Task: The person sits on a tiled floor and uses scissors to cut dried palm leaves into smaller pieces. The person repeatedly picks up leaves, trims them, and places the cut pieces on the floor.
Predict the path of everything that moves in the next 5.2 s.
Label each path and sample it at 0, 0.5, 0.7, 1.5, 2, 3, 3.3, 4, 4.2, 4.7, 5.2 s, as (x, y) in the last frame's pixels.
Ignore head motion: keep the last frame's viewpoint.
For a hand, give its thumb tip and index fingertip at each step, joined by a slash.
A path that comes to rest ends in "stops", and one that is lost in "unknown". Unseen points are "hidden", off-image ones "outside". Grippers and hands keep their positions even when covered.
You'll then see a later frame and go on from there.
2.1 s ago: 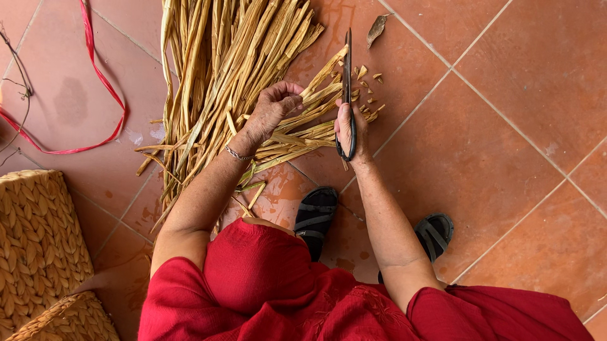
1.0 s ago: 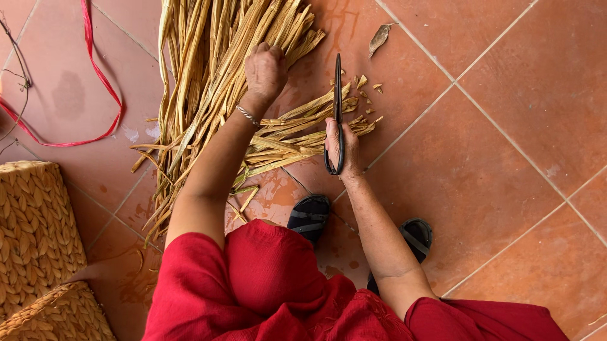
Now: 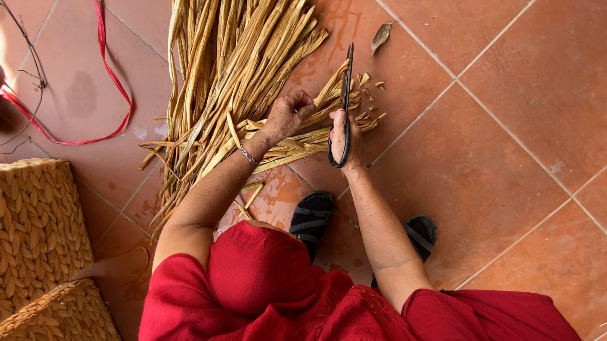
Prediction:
black metal scissors: (345, 107) (353, 107) (346, 116) (342, 103) (362, 109) (350, 109) (352, 111) (340, 117) (336, 114) (336, 107) (346, 107)
left hand: (312, 108)/(309, 107) (292, 78)/(294, 66) (281, 70)/(285, 60) (303, 92)/(301, 90) (315, 101)/(313, 96) (318, 92)/(314, 88) (320, 99)/(315, 94) (286, 82)/(281, 76) (296, 86)/(290, 85) (299, 98)/(299, 95) (307, 104)/(307, 99)
right hand: (342, 110)/(332, 114) (349, 113)/(340, 110) (342, 122)/(334, 120) (341, 110)/(330, 107) (357, 111)/(344, 115) (347, 111)/(336, 115) (350, 112)/(338, 119) (338, 122)/(330, 123) (336, 119)/(329, 119) (332, 112)/(325, 114) (342, 109)/(332, 116)

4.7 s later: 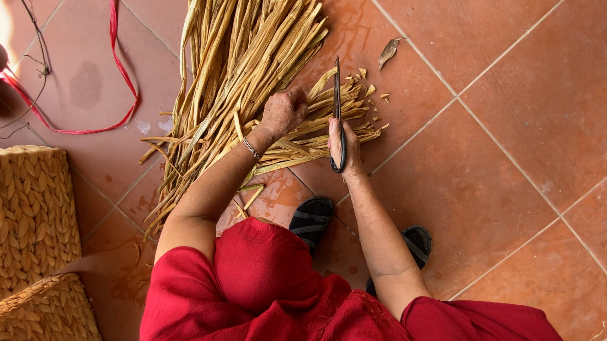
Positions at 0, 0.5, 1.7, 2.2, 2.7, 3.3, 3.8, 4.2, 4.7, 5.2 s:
black metal scissors: (338, 116) (348, 117) (334, 128) (335, 133) (340, 115) (341, 121) (341, 119) (342, 122) (342, 125) (338, 114)
left hand: (302, 105)/(302, 101) (309, 111)/(310, 107) (295, 99)/(298, 93) (283, 71)/(287, 73) (299, 102)/(299, 101) (302, 107)/(303, 104) (304, 112)/(305, 112) (301, 94)/(295, 100) (289, 90)/(288, 84) (292, 105)/(295, 103)
right hand: (334, 121)/(327, 122) (344, 118)/(333, 124) (333, 127)/(322, 137) (333, 133)/(324, 139) (340, 118)/(327, 119) (337, 123)/(328, 128) (342, 118)/(329, 124) (344, 123)/(331, 127) (343, 130)/(332, 128) (337, 119)/(328, 118)

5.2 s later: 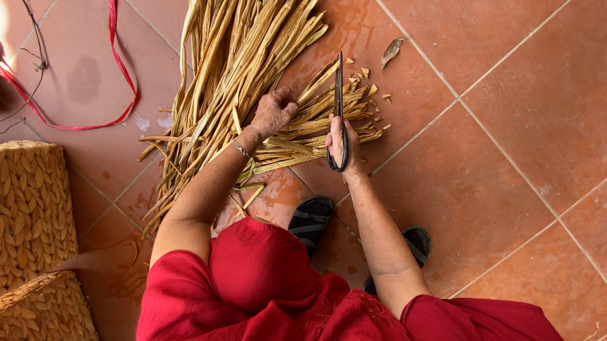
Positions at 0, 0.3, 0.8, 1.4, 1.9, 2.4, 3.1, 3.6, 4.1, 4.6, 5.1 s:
black metal scissors: (339, 113) (339, 116) (334, 115) (327, 118) (354, 97) (366, 64) (351, 69) (349, 72) (350, 76) (330, 100) (332, 105)
left hand: (293, 104)/(295, 101) (311, 96)/(308, 91) (307, 94)/(306, 95) (313, 75)/(314, 79) (319, 88)/(321, 79) (313, 100)/(319, 93) (309, 93)/(315, 99) (319, 86)/(323, 81) (314, 85)/(314, 86) (308, 64)/(308, 68) (318, 68)/(315, 74)
right hand: (338, 118)/(328, 117) (336, 120)/(327, 121) (331, 121)/(323, 121) (336, 124)/(315, 123) (334, 111)/(341, 99) (335, 84)/(350, 63) (321, 90)/(335, 69) (322, 94)/(335, 73) (321, 98)/(335, 78) (330, 112)/(322, 108) (329, 117)/(325, 112)

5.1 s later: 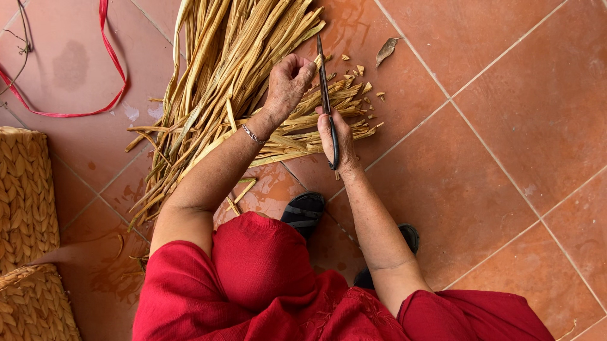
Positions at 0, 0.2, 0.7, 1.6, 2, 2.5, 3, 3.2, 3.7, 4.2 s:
black metal scissors: (326, 102) (328, 107) (345, 108) (336, 106) (341, 104) (351, 105) (346, 101) (347, 102) (356, 103) (337, 116)
left hand: (313, 65)/(310, 71) (318, 70)/(315, 76) (313, 83)/(313, 78) (291, 66)/(288, 66) (299, 84)/(295, 83) (301, 91)/(298, 88) (300, 95)/(300, 92) (301, 95)/(300, 92) (294, 84)/(295, 84) (273, 60)/(275, 59)
right hand: (323, 114)/(319, 109) (324, 118)/(319, 115) (340, 116)/(328, 117) (338, 111)/(326, 109) (339, 108)/(328, 107) (347, 109)/(333, 110) (346, 105)/(332, 104) (345, 106)/(332, 108) (351, 109)/(339, 108) (333, 123)/(326, 122)

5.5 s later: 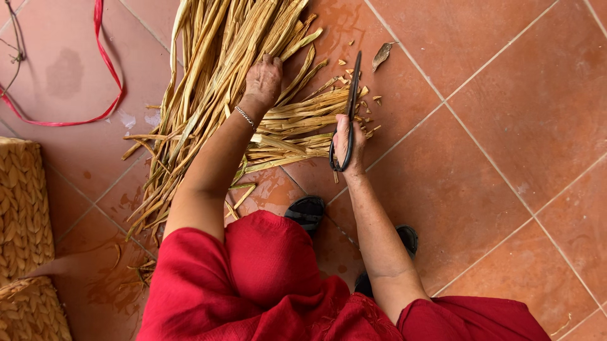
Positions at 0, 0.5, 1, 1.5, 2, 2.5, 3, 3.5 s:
black metal scissors: (349, 114) (343, 112) (340, 110) (341, 112) (398, 112) (407, 121) (408, 131) (408, 131)
small bunch of trimmed dried leaves: (293, 128) (293, 128) (293, 128) (293, 128) (301, 128) (295, 118) (290, 90) (307, 113)
left hand: (271, 75)/(277, 57) (292, 76)/(284, 72) (299, 91)/(291, 88) (298, 102)/(293, 96) (310, 171)/(316, 108) (295, 129)/(293, 87) (287, 104)/(286, 69) (293, 111)/(287, 95)
right hand: (345, 118)/(335, 119) (345, 116)/(336, 117) (342, 113)/(331, 115) (342, 111)/(331, 118) (385, 106)/(389, 110) (393, 136)/(417, 118) (334, 128)/(340, 112) (310, 96)/(309, 85)

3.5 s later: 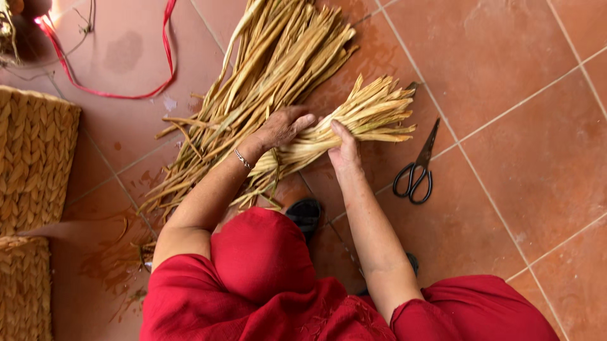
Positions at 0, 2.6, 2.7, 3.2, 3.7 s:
large bundle of dried leaves: (251, 95) (251, 95) (251, 95) (246, 99) (266, 108)
small bunch of trimmed dried leaves: (328, 133) outside hidden hidden hidden
left hand: (317, 128)/(312, 114) (251, 229)/(250, 224) (241, 228)/(238, 224) (261, 128)/(213, 76) (293, 152)/(242, 105)
right hand: (334, 118)/(334, 108) outside outside (408, 191)/(426, 189) (415, 186)/(423, 178)

